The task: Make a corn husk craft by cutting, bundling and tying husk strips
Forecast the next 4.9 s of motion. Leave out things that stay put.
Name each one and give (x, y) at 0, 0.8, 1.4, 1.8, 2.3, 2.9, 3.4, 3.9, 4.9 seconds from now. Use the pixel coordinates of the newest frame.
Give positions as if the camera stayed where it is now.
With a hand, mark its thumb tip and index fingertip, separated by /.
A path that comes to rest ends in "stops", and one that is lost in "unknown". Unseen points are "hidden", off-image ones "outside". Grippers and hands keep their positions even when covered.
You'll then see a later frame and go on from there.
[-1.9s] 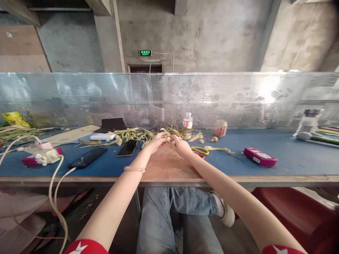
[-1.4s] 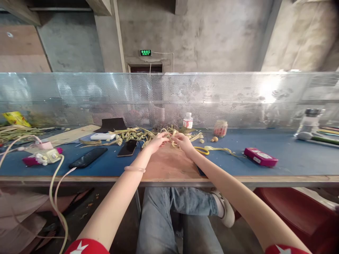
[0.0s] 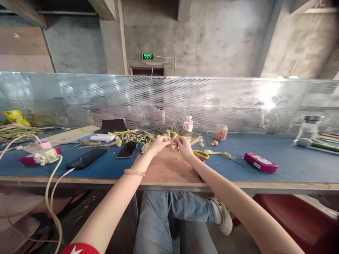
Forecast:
right hand: (176, 138)/(174, 141) (174, 142)/(174, 129) (175, 139)/(171, 135) (176, 139)/(172, 139) (175, 141)/(168, 137) (177, 140)/(170, 136) (175, 142)/(168, 137) (175, 140)/(170, 139) (175, 139)/(169, 137)

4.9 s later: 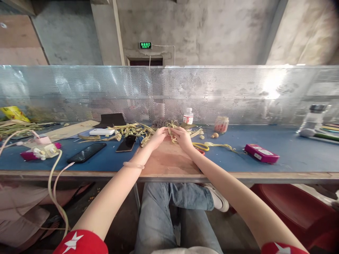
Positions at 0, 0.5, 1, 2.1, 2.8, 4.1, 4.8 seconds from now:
left hand: (171, 132)/(172, 130) (167, 131)/(169, 129) (164, 132)/(168, 130) (160, 134)/(167, 131) (171, 133)/(169, 137) (166, 130)/(166, 132) (165, 126)/(166, 128)
right hand: (174, 132)/(167, 129) (172, 134)/(166, 126) (173, 135)/(170, 122) (171, 141)/(170, 123) (174, 141)/(170, 124) (168, 136)/(168, 140) (170, 133)/(170, 140)

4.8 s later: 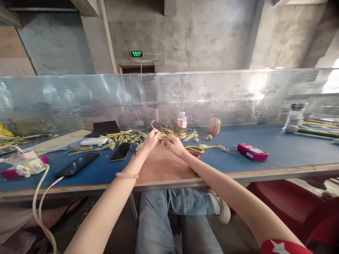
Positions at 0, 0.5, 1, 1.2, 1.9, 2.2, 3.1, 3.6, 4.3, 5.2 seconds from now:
left hand: (160, 132)/(160, 134) (162, 130)/(163, 135) (163, 134)/(164, 135) (163, 134)/(164, 135) (166, 138)/(167, 134) (165, 136)/(166, 135) (160, 130)/(158, 134) unknown
right hand: (165, 139)/(165, 146) (165, 138)/(164, 143) (166, 138)/(162, 140) (166, 139)/(163, 142) (167, 138)/(164, 142) (168, 138)/(166, 144) (166, 139)/(163, 144) (163, 142)/(166, 134) (168, 137)/(166, 139) (165, 140)/(165, 140)

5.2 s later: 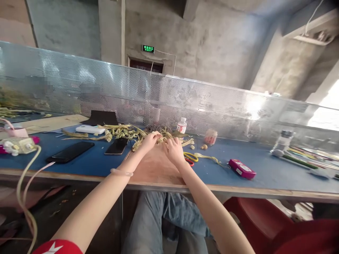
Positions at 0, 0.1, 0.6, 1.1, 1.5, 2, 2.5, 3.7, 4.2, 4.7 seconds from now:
left hand: (161, 135)/(160, 140) (161, 136)/(161, 140) (162, 136)/(160, 141) (163, 137)/(161, 142) (163, 136)/(161, 141) (165, 139)/(164, 140) (163, 135)/(162, 135) (167, 143)/(167, 143) (165, 143)/(166, 141) (164, 143)/(164, 140)
right hand: (165, 143)/(165, 143) (162, 145)/(162, 147) (164, 146)/(160, 146) (163, 147)/(161, 146) (163, 149)/(160, 150) (162, 150)/(161, 153) (165, 147)/(164, 151) (166, 146)/(166, 148) (165, 146)/(164, 148) (167, 145)/(166, 146)

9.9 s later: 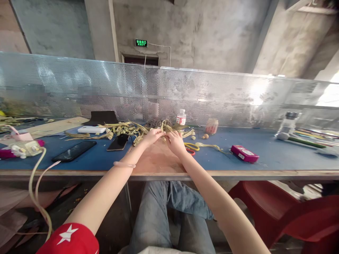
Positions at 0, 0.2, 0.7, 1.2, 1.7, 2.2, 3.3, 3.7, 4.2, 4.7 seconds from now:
right hand: (166, 136)/(165, 137) (166, 136)/(165, 138) (167, 137)/(166, 138) (167, 136)/(167, 134) (164, 139)/(164, 139) (163, 142)/(164, 144) (164, 144)/(166, 147) (164, 144)/(166, 147) (163, 143)/(164, 148) (162, 144)/(162, 145)

